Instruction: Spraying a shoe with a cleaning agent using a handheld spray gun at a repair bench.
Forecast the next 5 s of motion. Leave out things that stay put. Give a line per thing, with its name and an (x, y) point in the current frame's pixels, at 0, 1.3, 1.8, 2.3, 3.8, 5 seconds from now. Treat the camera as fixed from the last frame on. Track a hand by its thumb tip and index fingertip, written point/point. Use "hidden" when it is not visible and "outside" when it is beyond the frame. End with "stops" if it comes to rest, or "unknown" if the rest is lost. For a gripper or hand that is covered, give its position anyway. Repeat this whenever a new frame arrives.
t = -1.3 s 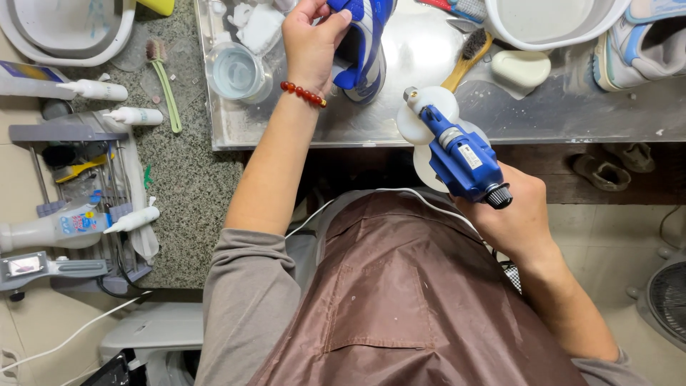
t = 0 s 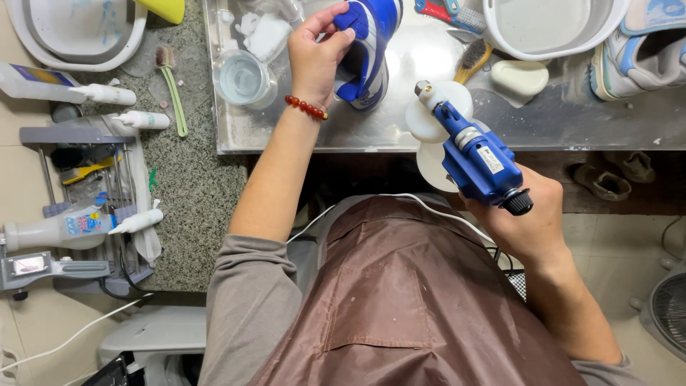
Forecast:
blue and white sneaker: (367, 51) (341, 62) (343, 68) (346, 70) (342, 64) (353, 69)
blue spray gun with white tank: (474, 155) (472, 185) (454, 194) (451, 194) (464, 189) (455, 202)
left hand: (351, 33)/(346, 6) (270, 40)/(298, 26) (272, 52)/(297, 37) (275, 51)/(301, 35) (273, 44)/(299, 26) (273, 61)/(304, 40)
right hand: (464, 192)/(470, 174) (465, 213)/(474, 197) (462, 226)/(470, 206) (461, 227)/(467, 207) (469, 222)/(470, 201) (462, 228)/(468, 215)

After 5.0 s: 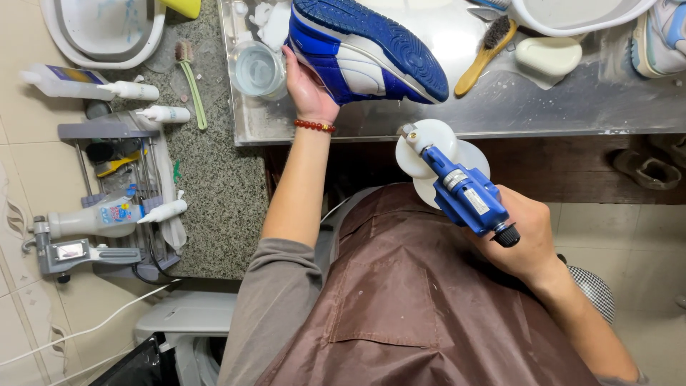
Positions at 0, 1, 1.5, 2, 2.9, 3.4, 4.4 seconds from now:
blue and white sneaker: (362, 54) (355, 51) (353, 52) (352, 49) (348, 48) (353, 48) (364, 57)
blue spray gun with white tank: (463, 191) (468, 185) (472, 184) (457, 188) (466, 187) (478, 186) (461, 176)
right hand: (469, 218)/(477, 204) (476, 213)/(481, 199) (472, 213)/(483, 198) (473, 217)/(479, 201) (475, 218)/(486, 207) (465, 218)/(473, 196) (454, 207)/(463, 189)

